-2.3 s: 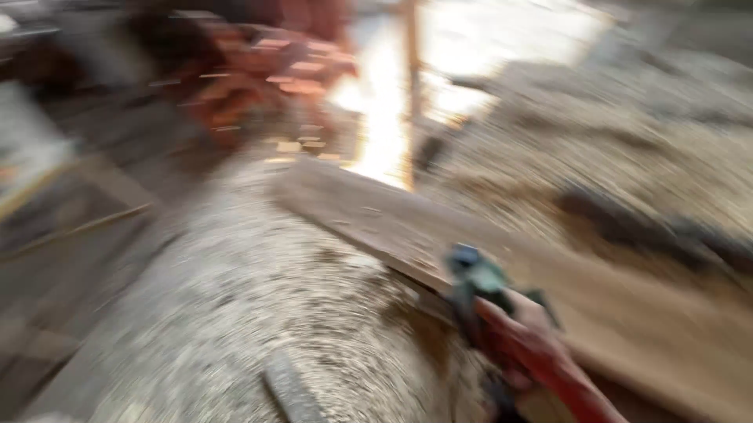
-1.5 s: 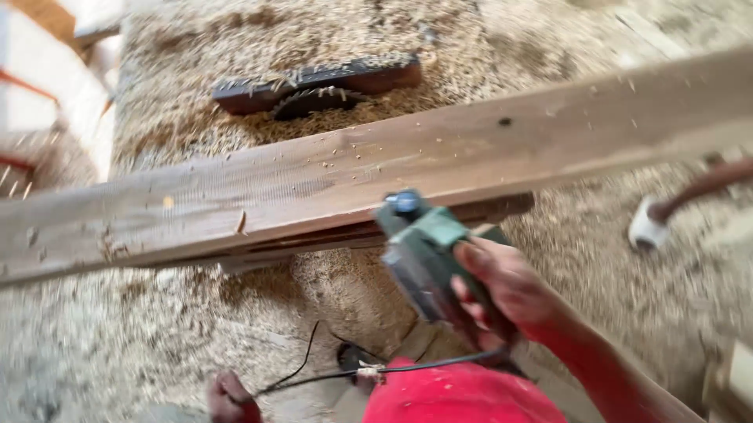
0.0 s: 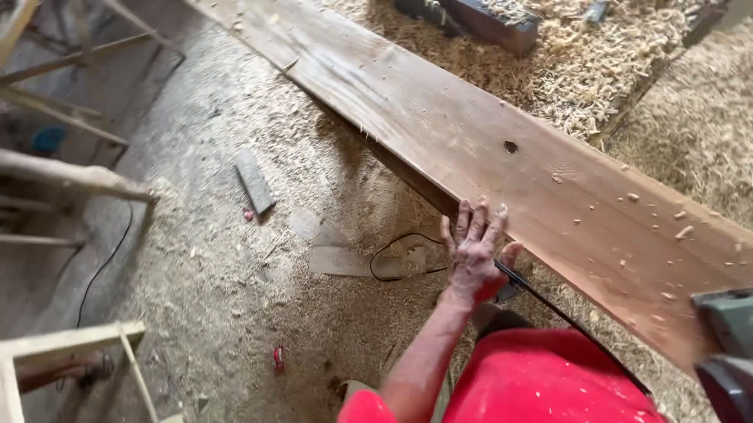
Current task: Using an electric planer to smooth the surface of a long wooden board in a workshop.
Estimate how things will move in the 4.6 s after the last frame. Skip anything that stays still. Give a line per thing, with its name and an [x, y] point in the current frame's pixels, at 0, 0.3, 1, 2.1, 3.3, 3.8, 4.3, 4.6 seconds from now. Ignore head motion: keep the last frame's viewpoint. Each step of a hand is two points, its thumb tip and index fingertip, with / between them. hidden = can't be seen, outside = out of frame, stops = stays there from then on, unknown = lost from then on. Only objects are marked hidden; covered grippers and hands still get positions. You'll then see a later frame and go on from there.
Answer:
green electric planer: hidden outside outside [667, 313] [417, 138] [350, 89] [290, 54] [261, 35]
black power cord: [571, 323] [621, 395] outside [592, 368] [388, 231] [325, 166] [290, 139] [280, 108]
left hand: [525, 249]/[505, 209] [544, 311]/[536, 318] [537, 351]/[531, 354] [460, 360]/[460, 363] [315, 262]/[316, 265] [266, 209]/[290, 205] [285, 187]/[315, 165] [286, 136]/[305, 131]

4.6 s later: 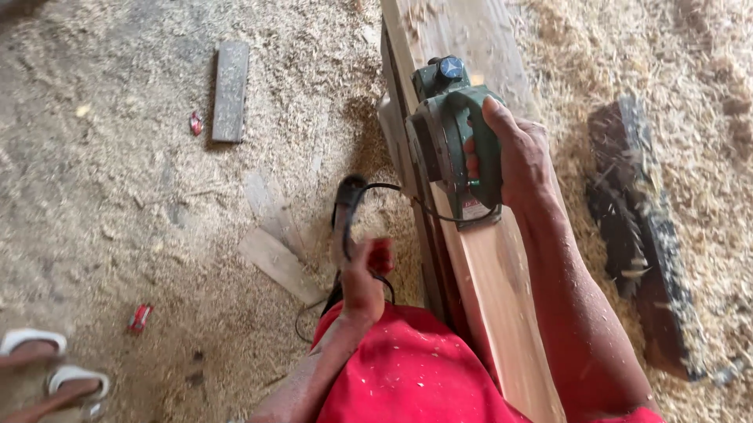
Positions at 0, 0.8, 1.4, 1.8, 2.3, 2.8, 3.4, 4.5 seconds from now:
green electric planer: [456, 139] outside outside outside [603, 118] outside outside outside
black power cord: [376, 186] outside outside outside [378, 154] [468, 393] [443, 415] outside
left hand: [364, 234]/[388, 242] [419, 26]/[398, 28] outside outside [316, 66]/[321, 58] [474, 299]/[507, 277] [485, 318]/[505, 288] outside
right hand: [486, 100]/[472, 126] outside outside outside [629, 107]/[640, 132] outside outside outside

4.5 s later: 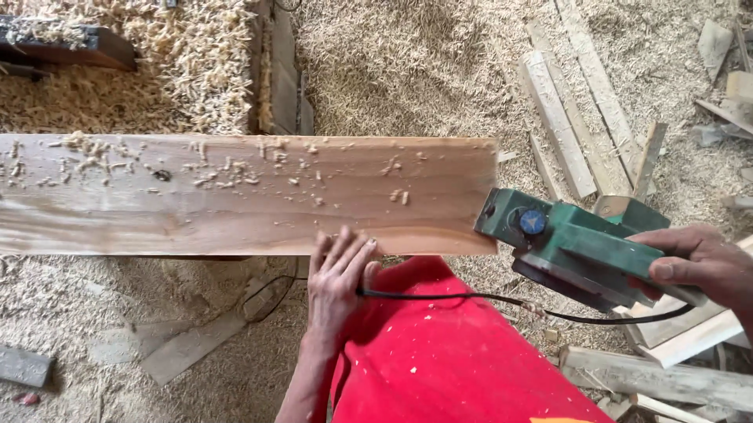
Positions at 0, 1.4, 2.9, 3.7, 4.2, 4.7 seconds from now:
green electric planer: [582, 249] [361, 224] outside outside outside outside
black power cord: [500, 298] [354, 318] [49, 295] outside outside outside
left hand: [374, 262]/[375, 245] [226, 363]/[228, 336] outside outside outside outside
right hand: [653, 270]/[616, 262] [384, 243]/[378, 241] outside outside outside outside

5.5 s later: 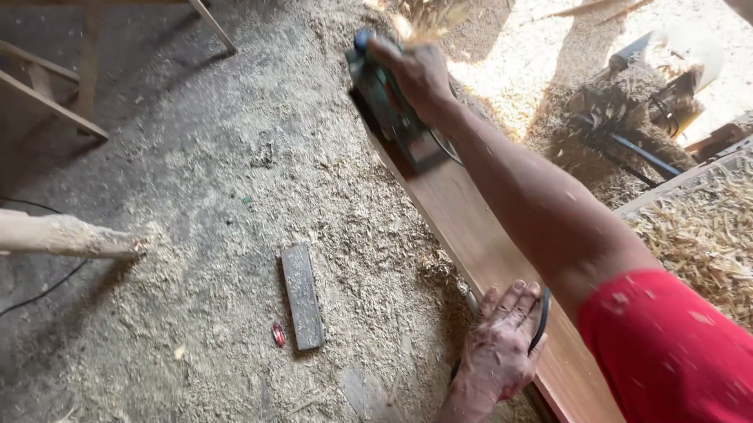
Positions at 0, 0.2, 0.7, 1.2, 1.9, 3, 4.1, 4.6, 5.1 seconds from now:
green electric planer: [391, 100] [393, 69] outside outside outside outside outside outside outside
black power cord: [544, 315] [542, 304] outside outside outside hidden hidden outside outside
left hand: [547, 337]/[540, 293] [541, 327]/[540, 285] [523, 313]/[538, 282] outside outside outside unknown
right hand: [370, 44]/[395, 77] [396, 18]/[415, 59] outside unknown

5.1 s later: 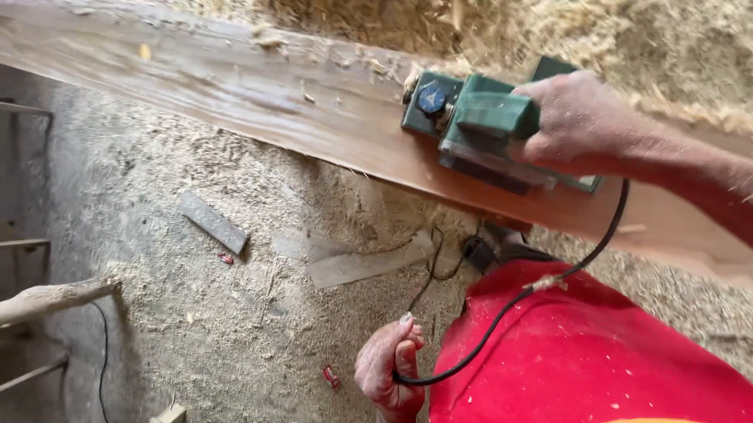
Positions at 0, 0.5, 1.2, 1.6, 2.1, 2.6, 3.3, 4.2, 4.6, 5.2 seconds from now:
green electric planer: [494, 127] [343, 81] [202, 46] [121, 32] [39, 12] outside outside [394, 205] [626, 412] outside
black power cord: [512, 303] [447, 222] [163, 124] [160, 125] [136, 98] [154, 91] [128, 45] [369, 252] [487, 296] [703, 353]
left hand: [406, 348]/[408, 323] [358, 266]/[364, 243] [88, 101]/[78, 110] [63, 84]/[92, 101] [71, 75]/[96, 81] [150, 93]/[125, 95] [97, 73]/[123, 81] [344, 152]/[339, 108] [448, 176]/[444, 116] [684, 218]/[706, 154]
right hand: [526, 151]/[511, 134] [359, 97]/[356, 94] [215, 62]/[222, 49] [130, 52]/[137, 35] [48, 22]/[55, 15] outside outside [412, 197]/[421, 213] [642, 419]/outside outside

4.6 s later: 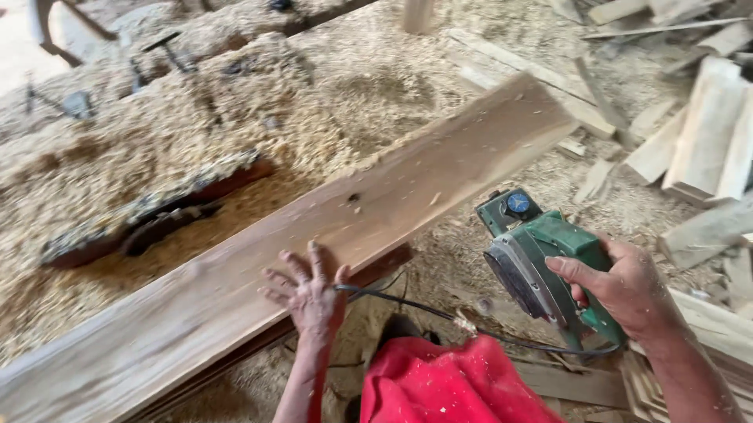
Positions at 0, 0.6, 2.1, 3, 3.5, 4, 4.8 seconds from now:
green electric planer: [547, 268] [592, 161] [608, 51] [584, 63] [558, 77] [538, 86] [433, 138]
black power cord: [447, 315] [546, 219] [596, 122] [684, 30] [650, 61] [610, 76] [505, 191]
left hand: [347, 273]/[310, 243] [464, 180]/[436, 152] [567, 60]/[557, 67] [599, 100]/[619, 95] [667, 112]/[645, 116] [628, 133]/[605, 127] [532, 302]/[520, 289]
right hand: [552, 261]/[566, 265] [592, 165]/[606, 168] [606, 107]/[600, 112] [606, 63]/[602, 59] [590, 70]/[581, 66] [574, 79]/[565, 76] [457, 130]/[451, 128]

